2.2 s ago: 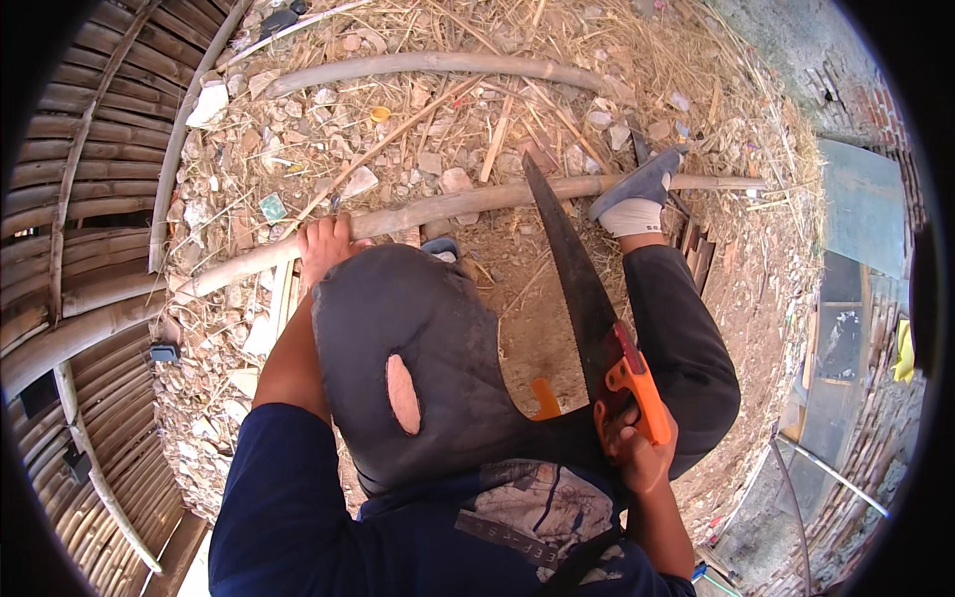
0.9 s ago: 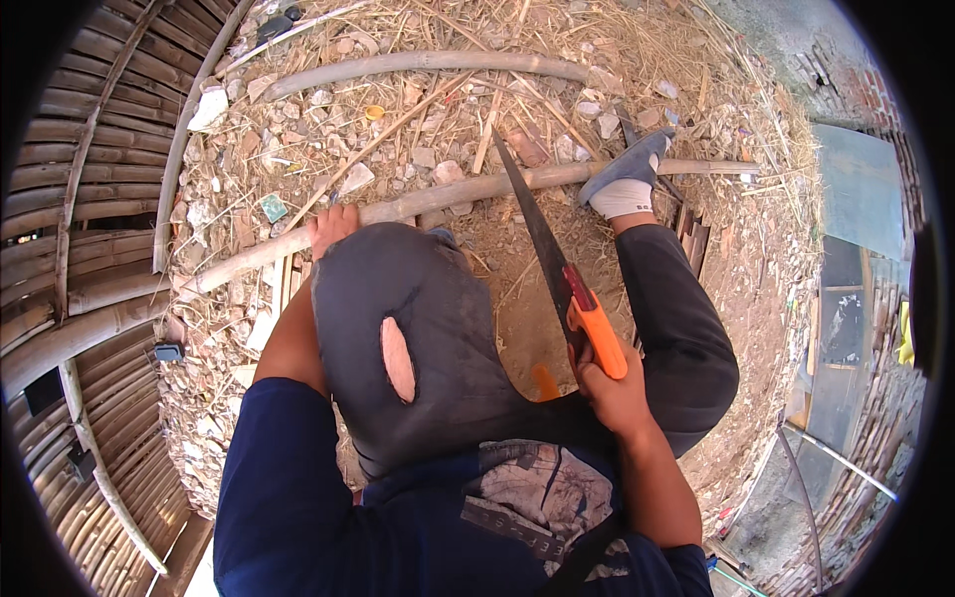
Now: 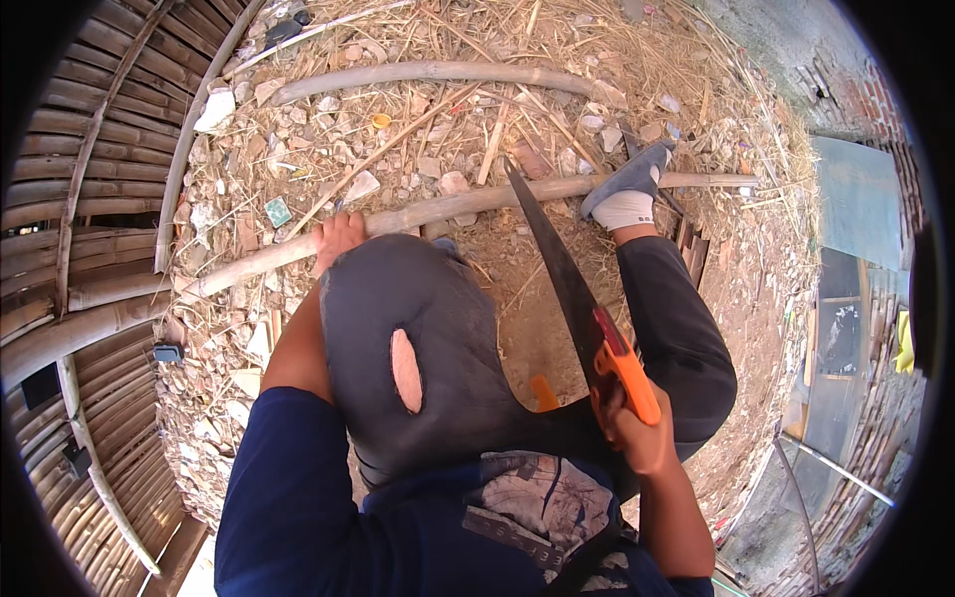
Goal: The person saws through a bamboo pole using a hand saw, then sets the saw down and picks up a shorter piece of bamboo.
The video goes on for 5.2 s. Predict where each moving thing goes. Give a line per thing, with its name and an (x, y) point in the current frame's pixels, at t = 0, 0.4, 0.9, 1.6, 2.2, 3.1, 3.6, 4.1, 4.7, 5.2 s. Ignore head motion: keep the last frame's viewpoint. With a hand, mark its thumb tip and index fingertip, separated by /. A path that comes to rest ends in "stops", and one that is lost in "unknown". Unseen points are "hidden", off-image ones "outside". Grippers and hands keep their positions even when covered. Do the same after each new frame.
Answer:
hand saw with orange handle: (588, 306) (583, 305) (581, 312) (597, 315) (561, 253) (554, 250) (558, 270) (537, 265) (571, 271) (545, 259)
long bamboo pole: (466, 201) (466, 201) (469, 202) (466, 202) (463, 201) (464, 195) (466, 193) (490, 189) (470, 194) (465, 194)
left hand: (365, 234)/(355, 217) (360, 235)/(352, 219) (365, 236)/(354, 216) (361, 236)/(352, 216) (387, 240)/(363, 217) (377, 228)/(369, 214) stops
right hand: (614, 410)/(616, 413) (610, 404)/(615, 405) (602, 414)/(597, 406) (638, 421)/(638, 419) (579, 349)/(582, 343) (573, 351)/(574, 346) (574, 363)/(574, 357) (545, 361)/(545, 357) (592, 369)/(594, 367) (558, 353)/(560, 349)

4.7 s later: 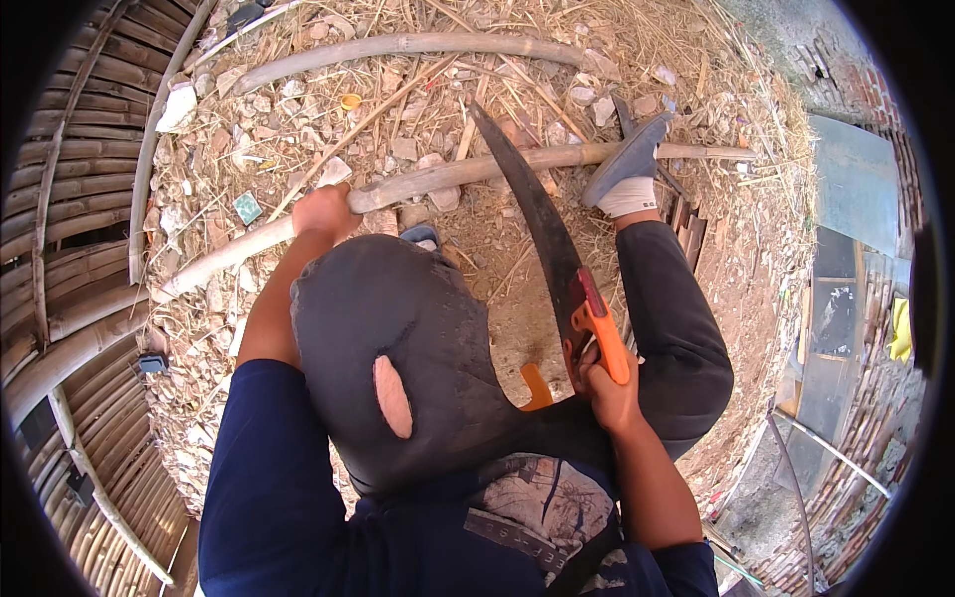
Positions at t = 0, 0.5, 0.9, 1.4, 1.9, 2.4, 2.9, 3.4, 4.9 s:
hand saw with orange handle: (564, 261) (535, 247) (535, 232) (553, 260) (532, 213) (543, 250) (590, 232) (581, 268) (557, 286)
right hand: (587, 367)/(589, 365) (551, 350)/(553, 346) (555, 337)/(556, 333) (577, 355)/(574, 350) (553, 320)/(553, 317) (573, 358)/(572, 355) (620, 361)/(623, 352) (606, 375)/(610, 371) (583, 398)/(585, 395)

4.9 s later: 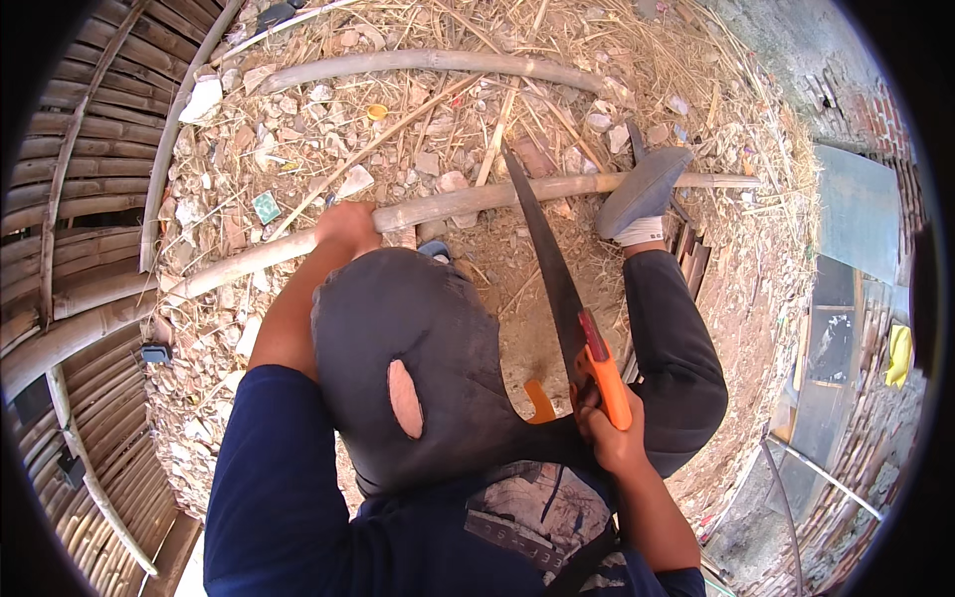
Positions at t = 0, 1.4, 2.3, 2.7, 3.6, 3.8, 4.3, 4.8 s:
hand saw with orange handle: (569, 306) (589, 319) (604, 342) (586, 318) (568, 277) (556, 272) (568, 286) (545, 257)
right hand: (588, 413)/(590, 410) (616, 434)/(614, 426) (635, 453)/(641, 451) (631, 454)/(621, 432) (590, 385)/(593, 379) (577, 373)/(579, 368) (585, 388)/(588, 384) (570, 362)/(572, 357)

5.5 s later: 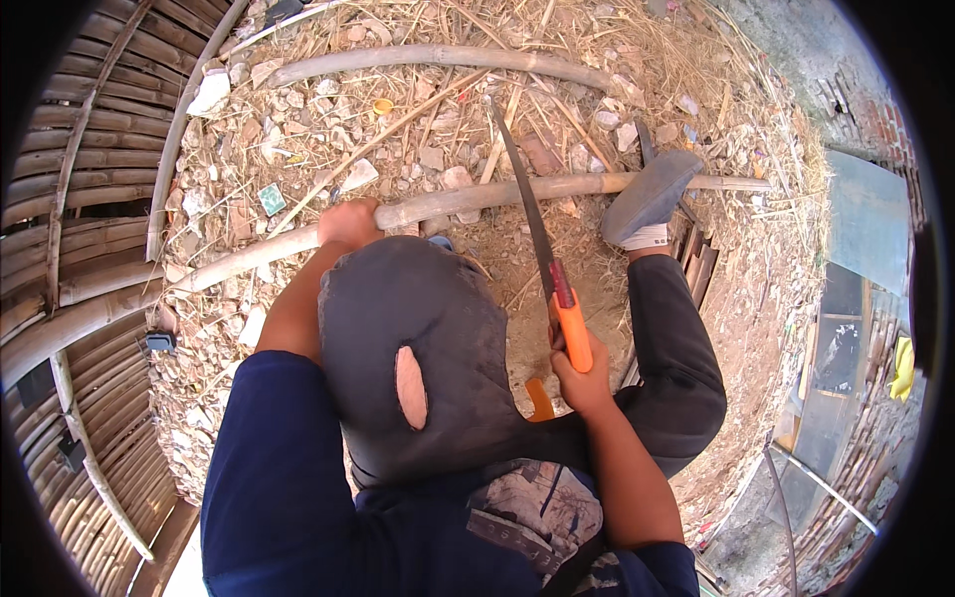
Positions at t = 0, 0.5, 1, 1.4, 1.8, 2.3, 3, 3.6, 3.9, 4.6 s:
hand saw with orange handle: (546, 254) (561, 276) (543, 238) (546, 254) (599, 267) (585, 282) (579, 294) (583, 298) (576, 302) (583, 306)
right hand: (564, 355)/(564, 351) (575, 374)/(574, 370) (559, 338)/(562, 337) (553, 362)/(557, 355) (612, 406)/(614, 393) (597, 394)/(602, 388) (596, 405)/(600, 398) (609, 413)/(612, 404) (596, 415)/(600, 413) (608, 424)/(609, 420)

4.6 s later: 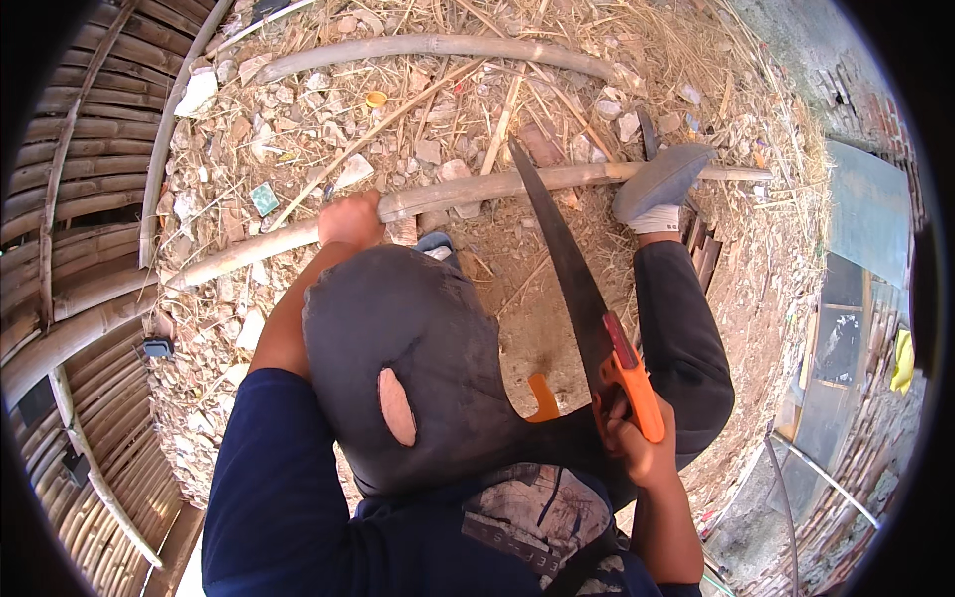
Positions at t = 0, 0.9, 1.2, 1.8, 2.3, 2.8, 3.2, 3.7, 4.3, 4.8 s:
hand saw with orange handle: (589, 306) (599, 325) (600, 331) (590, 327) (605, 337) (594, 302) (620, 345) (655, 315) (692, 270) (692, 260)
long bamboo pole: (469, 188) (469, 190) (470, 191) (470, 190) (469, 194) (469, 191) (468, 192) (478, 187) (510, 176) (510, 176)
left hand: (374, 224)/(371, 209) (375, 225)/(370, 210) (374, 225)/(370, 208) (375, 221)/(371, 205) (371, 223)/(370, 210) (370, 222)/(370, 211) (371, 221)/(370, 210) (369, 210)/(358, 180) outside outside
right hand: (616, 428)/(617, 423) (619, 441)/(622, 435) (623, 448)/(622, 443) (611, 447)/(607, 438) (631, 452)/(627, 443) (633, 440)/(630, 433) (650, 474)/(651, 468) (657, 449)/(661, 439) (655, 346)/(660, 343) (654, 332)/(655, 328)

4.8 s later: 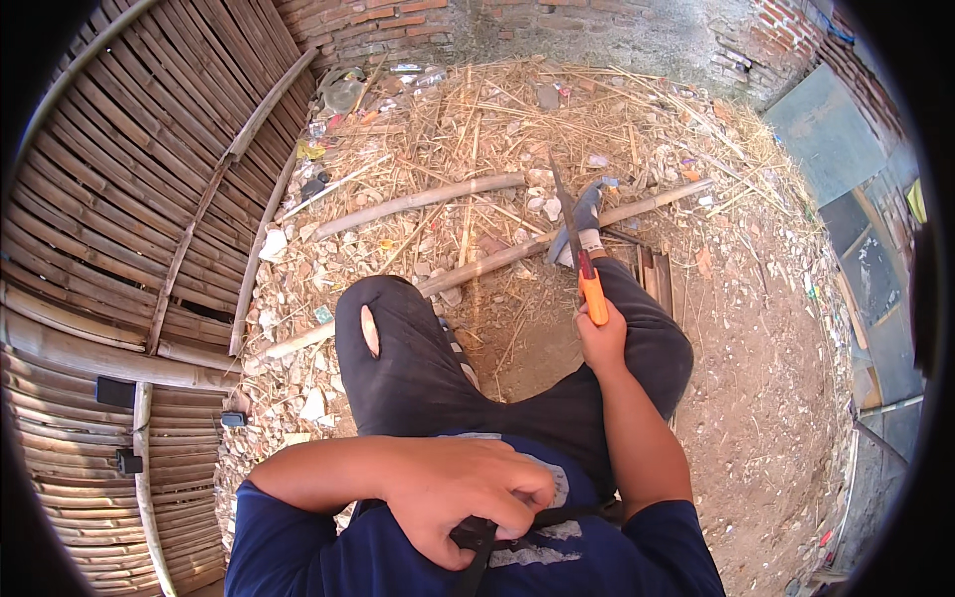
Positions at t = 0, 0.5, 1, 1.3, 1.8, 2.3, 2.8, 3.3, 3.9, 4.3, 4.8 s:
hand saw with orange handle: (579, 251) (580, 251) (569, 261) (557, 264) (550, 269) (522, 302) (516, 306) (552, 308) (697, 297) (728, 336) (745, 323)
left hand: (481, 555)/(488, 534) (416, 588)/(401, 553) outside/(90, 530) (290, 508)/(302, 462) (437, 476)/(423, 421) (357, 299)/(345, 292) (405, 315)/(392, 304) (325, 278)/(319, 275) (596, 520)/(601, 526) (664, 503)/(682, 504) (608, 446)/(610, 424)
right hand: (581, 315)/(583, 313) (582, 315)/(584, 313) (579, 324)/(581, 320) (574, 329)/(577, 325) (570, 339)/(572, 333) (547, 368)/(552, 363) (545, 375)/(549, 368) (588, 395)/(594, 386) (712, 408)/(715, 401) (728, 443)/(731, 436) (746, 432)/(748, 424)

